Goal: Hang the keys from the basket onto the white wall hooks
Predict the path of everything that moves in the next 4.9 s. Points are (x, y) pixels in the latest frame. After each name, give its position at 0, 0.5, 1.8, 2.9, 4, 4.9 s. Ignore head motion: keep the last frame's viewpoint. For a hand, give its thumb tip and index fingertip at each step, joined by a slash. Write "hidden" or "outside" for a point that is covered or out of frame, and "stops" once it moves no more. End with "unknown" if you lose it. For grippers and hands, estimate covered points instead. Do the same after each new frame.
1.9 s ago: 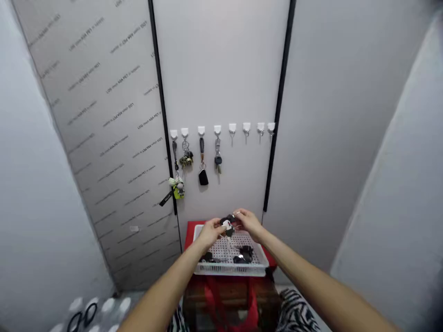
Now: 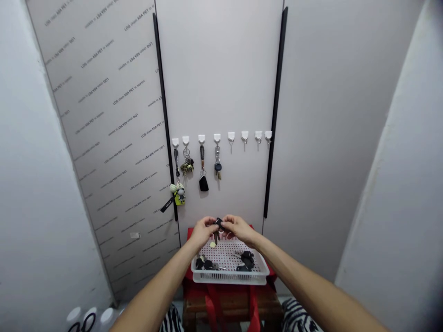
bunch of black-headed keys: (218, 227) (221, 226) (225, 188) (232, 144) (233, 152) (233, 152)
left hand: (218, 227)/(218, 223) (219, 227)/(219, 225) (213, 193)/(215, 188) (230, 174)/(229, 166) (225, 232)/(226, 225) (228, 269)/(232, 261)
right hand: (221, 223)/(222, 226) (227, 218)/(227, 219) (225, 181)/(226, 184) (233, 136)/(234, 138) (238, 201)/(234, 200) (250, 255)/(248, 256)

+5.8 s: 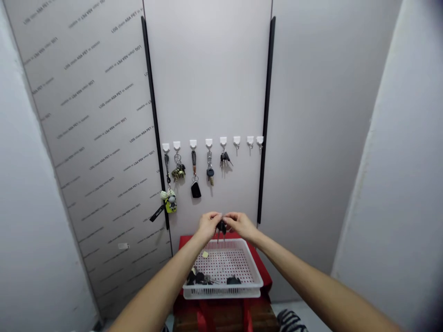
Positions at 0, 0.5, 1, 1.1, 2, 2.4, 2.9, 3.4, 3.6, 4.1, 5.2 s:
bunch of black-headed keys: (221, 226) (239, 178) (239, 152) (238, 157) stops
keys with round black head: (201, 278) (201, 278) (201, 278) (201, 278) (207, 272) (217, 244) (248, 195) (257, 153) (254, 152) (250, 160) (250, 160)
small set of black keys: (233, 280) (233, 280) (233, 280) (233, 280) (233, 280) (233, 280) (233, 280) (233, 280) (233, 280) (233, 280) (232, 228)
left hand: (221, 215)/(224, 220) (236, 171)/(234, 168) (238, 157)/(235, 150) (238, 162)/(236, 155) (204, 267)/(205, 268) (217, 235)/(220, 236) (243, 187)/(246, 187) (255, 157)/(253, 152) (255, 163)/(253, 159) (230, 216)/(231, 211) (233, 233)/(231, 229)
right hand: (224, 218)/(223, 223) (241, 167)/(242, 170) (241, 146)/(242, 148) (241, 149)/(241, 151) (212, 275)/(211, 272) (221, 233)/(217, 233) (247, 185)/(249, 188) (256, 147)/(258, 147) (256, 147)/(257, 145) (253, 174)/(248, 171) (235, 226)/(235, 223)

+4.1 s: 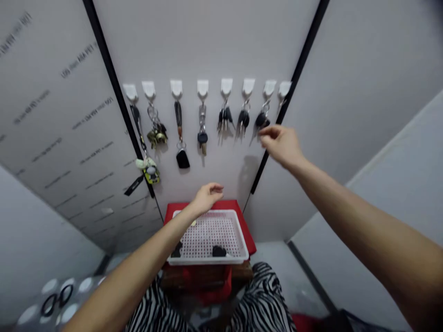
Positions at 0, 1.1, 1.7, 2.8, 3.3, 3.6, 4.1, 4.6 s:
lanyard keychain with neon green tag: (147, 165) (147, 165) (147, 165) (147, 165) (147, 165) (150, 163) (126, 123) (118, 115)
bunch of keys with brass charm: (157, 133) (157, 133) (157, 133) (157, 133) (157, 133) (155, 135) (127, 94) (131, 96)
black car fob with leather strap: (182, 154) (182, 154) (182, 154) (182, 154) (182, 154) (179, 155) (178, 128) (204, 174)
small set of black keys: (219, 251) (224, 209) (270, 153) (276, 118) stops
left hand: (222, 197)/(224, 190) (224, 214)/(222, 208) (229, 180)/(229, 176) (191, 145)/(163, 107) (159, 150)/(139, 129) (160, 144)/(149, 138) (119, 66)/(113, 73) (115, 59)/(109, 67)
right hand: (261, 145)/(254, 140) (226, 207)/(227, 203) (275, 144)/(272, 143) (209, 149)/(232, 104) (190, 154)/(189, 138) (168, 135)/(170, 131) (153, 90)/(150, 94) (190, 150)/(189, 154)

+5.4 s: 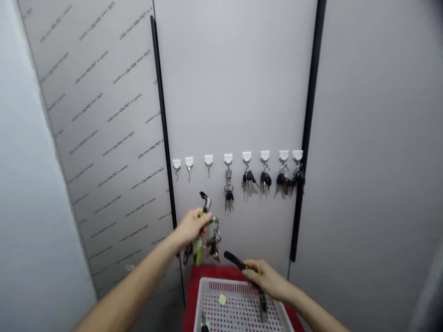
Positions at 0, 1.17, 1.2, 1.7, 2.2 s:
lanyard keychain with neon green tag: (197, 240) (214, 329) stops
bunch of keys with brass charm: (214, 244) (253, 331) (253, 331) hidden hidden
black car fob with leather strap: (261, 295) (275, 331) stops
keys on silver clip: (229, 194) (233, 172) (233, 175) hidden hidden
bunch of black-headed keys: (248, 179) (243, 161) (241, 165) hidden hidden
bunch of black-headed keys: (266, 180) (266, 180) (266, 180) (266, 180) (278, 170)
keys with round black head: (282, 181) (282, 181) (282, 181) (282, 181) (288, 173)
left hand: (214, 213)/(208, 220) (233, 167)/(232, 172) (233, 170)/(233, 175) (243, 256)/(247, 254) (275, 172)/(274, 172)
right hand: (241, 272)/(242, 278) (247, 157)/(245, 163) (244, 160)/(243, 166) (258, 240)/(253, 241) (294, 167)/(291, 167)

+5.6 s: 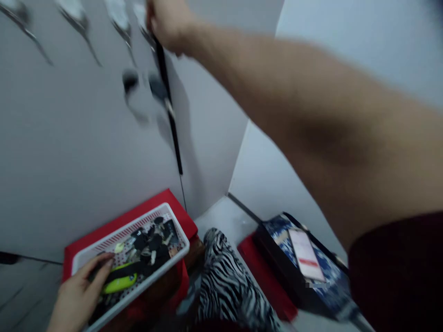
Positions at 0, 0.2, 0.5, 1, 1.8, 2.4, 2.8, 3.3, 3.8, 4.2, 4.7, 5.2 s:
lanyard keychain with neon green tag: (120, 279) (120, 279) (120, 279) (120, 279) (120, 279) (120, 279) (120, 279) (120, 279) (120, 279) (118, 273) (105, 276) (87, 284)
left hand: (116, 267)/(112, 262) (103, 250)/(109, 243) (99, 236)/(103, 227) (71, 290)/(75, 268) (68, 282)/(74, 262) unknown

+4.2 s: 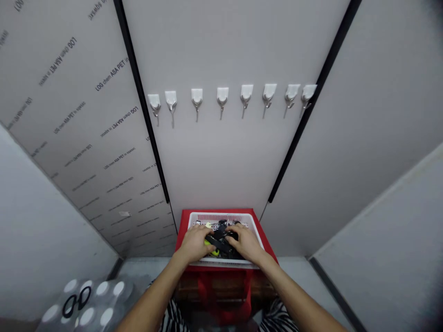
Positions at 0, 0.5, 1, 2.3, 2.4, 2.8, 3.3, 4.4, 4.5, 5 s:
lanyard keychain with neon green tag: (211, 245) (211, 241) (211, 238) (164, 172) (163, 170) (168, 170) stops
black car fob with leather strap: hidden hidden hidden hidden hidden hidden (247, 231) (245, 217) (237, 219) (222, 232)
left hand: (214, 248)/(214, 236) (210, 221)/(212, 225) (214, 219)/(217, 212) (159, 146)/(159, 143) (157, 153)/(155, 145) (207, 229)/(210, 220) (210, 228)/(211, 226) (232, 236)/(235, 239) (228, 225)/(237, 234) (223, 234)/(226, 239)
right hand: (227, 238)/(224, 231) (220, 224)/(216, 219) (213, 203)/(217, 203) (153, 129)/(158, 133) (164, 142)/(167, 145) (229, 225)/(227, 224) (244, 226)/(239, 223) (247, 210)/(245, 204) (241, 214)/(239, 207) (224, 222)/(223, 235)

